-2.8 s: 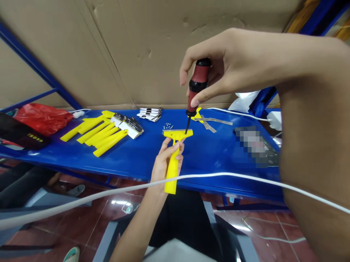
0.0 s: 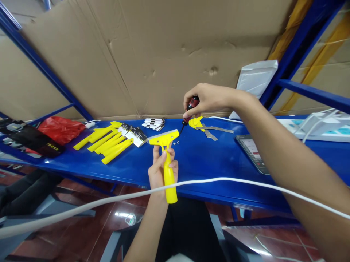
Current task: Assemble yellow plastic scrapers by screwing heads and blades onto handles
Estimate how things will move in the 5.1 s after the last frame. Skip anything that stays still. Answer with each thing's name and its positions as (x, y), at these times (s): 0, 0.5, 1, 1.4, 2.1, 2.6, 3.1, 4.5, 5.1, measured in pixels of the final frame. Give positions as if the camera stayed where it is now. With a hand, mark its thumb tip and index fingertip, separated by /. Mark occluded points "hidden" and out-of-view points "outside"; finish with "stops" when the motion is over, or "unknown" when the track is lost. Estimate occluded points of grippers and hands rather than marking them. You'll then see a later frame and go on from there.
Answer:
yellow plastic scraper: (168, 164) (171, 163) (173, 165) (169, 163) (152, 162) stops
red and black screwdriver: (189, 112) (189, 114) (196, 100) (193, 111) (191, 109) (190, 108) (190, 107) (191, 121) (192, 117)
left hand: (167, 151)/(159, 143) (169, 149)/(165, 143) (171, 149)/(170, 144) (165, 149)/(163, 145) (151, 148)/(146, 144) stops
right hand: (183, 120)/(188, 113) (182, 122)/(186, 116) (188, 106)/(195, 101) (185, 114)/(191, 111) (184, 114)/(189, 110) (183, 113)/(188, 109) (183, 113)/(188, 108) (184, 125)/(189, 121) (185, 121)/(192, 117)

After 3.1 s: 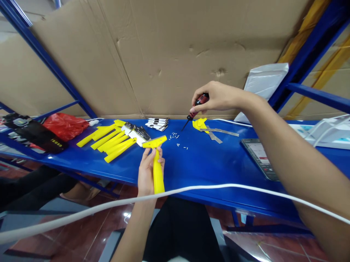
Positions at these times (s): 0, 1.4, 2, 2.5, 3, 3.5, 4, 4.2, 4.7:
yellow plastic scraper: (157, 163) (158, 163) (157, 163) (158, 165) (161, 163) (147, 163) stops
red and black screwdriver: (196, 108) (198, 122) (198, 119) (205, 120) (206, 120) (202, 115) (201, 115) (206, 115) (200, 116)
left hand: (156, 150)/(152, 143) (156, 150)/(151, 145) (157, 150)/(152, 145) (156, 151)/(152, 144) (168, 148)/(160, 143) (160, 152)/(152, 145) stops
right hand: (189, 114)/(194, 109) (190, 126)/(195, 123) (190, 122)/(198, 118) (198, 121)/(205, 118) (195, 121)/(207, 117) (194, 117)/(202, 114) (193, 117)/(201, 114) (197, 115)/(206, 113) (190, 119)/(199, 114)

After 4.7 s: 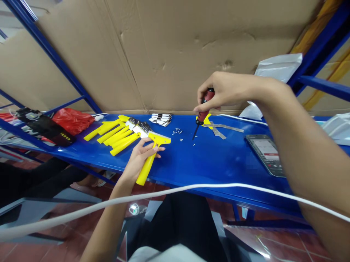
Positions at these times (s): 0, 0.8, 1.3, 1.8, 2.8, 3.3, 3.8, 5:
red and black screwdriver: (203, 111) (190, 103) (189, 107) (190, 108) (192, 103) (188, 96) hidden (170, 113)
small silver screw: hidden hidden hidden hidden (175, 122) (160, 122) hidden (148, 137)
left hand: (161, 147)/(154, 140) (157, 145)/(150, 139) (157, 144)/(150, 139) (157, 144)/(151, 139) (156, 144)/(151, 139) (156, 145)/(154, 140) (155, 145)/(155, 141) (155, 139)/(156, 143)
right hand: (194, 113)/(203, 108) (182, 105)/(190, 102) (182, 110)/(189, 108) (183, 111)/(191, 109) (185, 104)/(194, 103) (184, 93)/(191, 93) unknown

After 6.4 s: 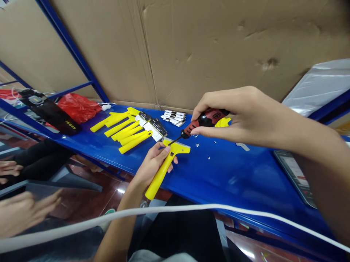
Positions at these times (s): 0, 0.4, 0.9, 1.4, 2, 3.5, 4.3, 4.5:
red and black screwdriver: (197, 126) (197, 126) (178, 135) (162, 128) (165, 122) (171, 111) (169, 107) (170, 107)
right hand: (194, 134)/(195, 125) (194, 136)/(195, 128) (176, 146)/(176, 144) (158, 142)/(147, 118) (154, 134)/(151, 106) (171, 124)/(163, 104) (165, 119)/(164, 103) (169, 119)/(161, 98)

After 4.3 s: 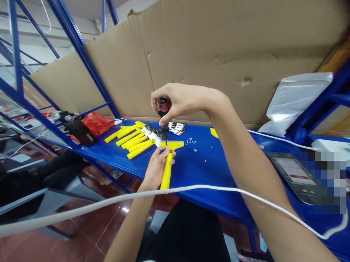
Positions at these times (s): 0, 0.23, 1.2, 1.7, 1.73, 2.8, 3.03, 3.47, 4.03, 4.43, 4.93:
red and black screwdriver: (164, 116) (165, 117) (167, 118) (169, 120) (169, 120) (165, 119) (166, 120) (166, 119) (167, 120) (169, 122) (171, 123)
left hand: (172, 146)/(166, 149) (171, 146)/(166, 149) (172, 146)/(165, 148) (170, 145)/(164, 149) (170, 145)/(164, 149) (171, 149)/(168, 146) (171, 150)/(167, 146) (170, 150)/(169, 147) (173, 149)/(171, 148) (179, 151)/(179, 152) (179, 152)/(176, 151)
right hand: (161, 125)/(161, 114) (165, 125)/(159, 111) (166, 126)/(159, 116) (173, 129)/(162, 119) (173, 128)/(162, 119) (167, 127)/(161, 118) (166, 128)/(164, 117) (165, 128)/(163, 116) (168, 129)/(165, 118) (169, 131)/(168, 119) (174, 132)/(171, 124)

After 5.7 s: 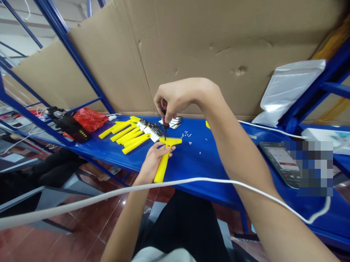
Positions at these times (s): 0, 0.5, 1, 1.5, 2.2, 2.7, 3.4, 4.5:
red and black screwdriver: (165, 115) (165, 117) (165, 116) (165, 120) (167, 121) (169, 120) (171, 121) (195, 64)
left hand: (173, 147)/(166, 144) (171, 146)/(165, 144) (171, 146)/(166, 144) (171, 146)/(164, 144) (172, 146)/(164, 144) (172, 147)/(165, 143) (173, 147)/(164, 143) (162, 150)/(153, 136)
right hand: (169, 124)/(166, 117) (166, 126)/(167, 119) (166, 124)/(167, 116) (167, 127)/(169, 120) (165, 129)/(169, 123) (170, 126)/(171, 122) (165, 129)/(171, 123) (189, 66)/(198, 67)

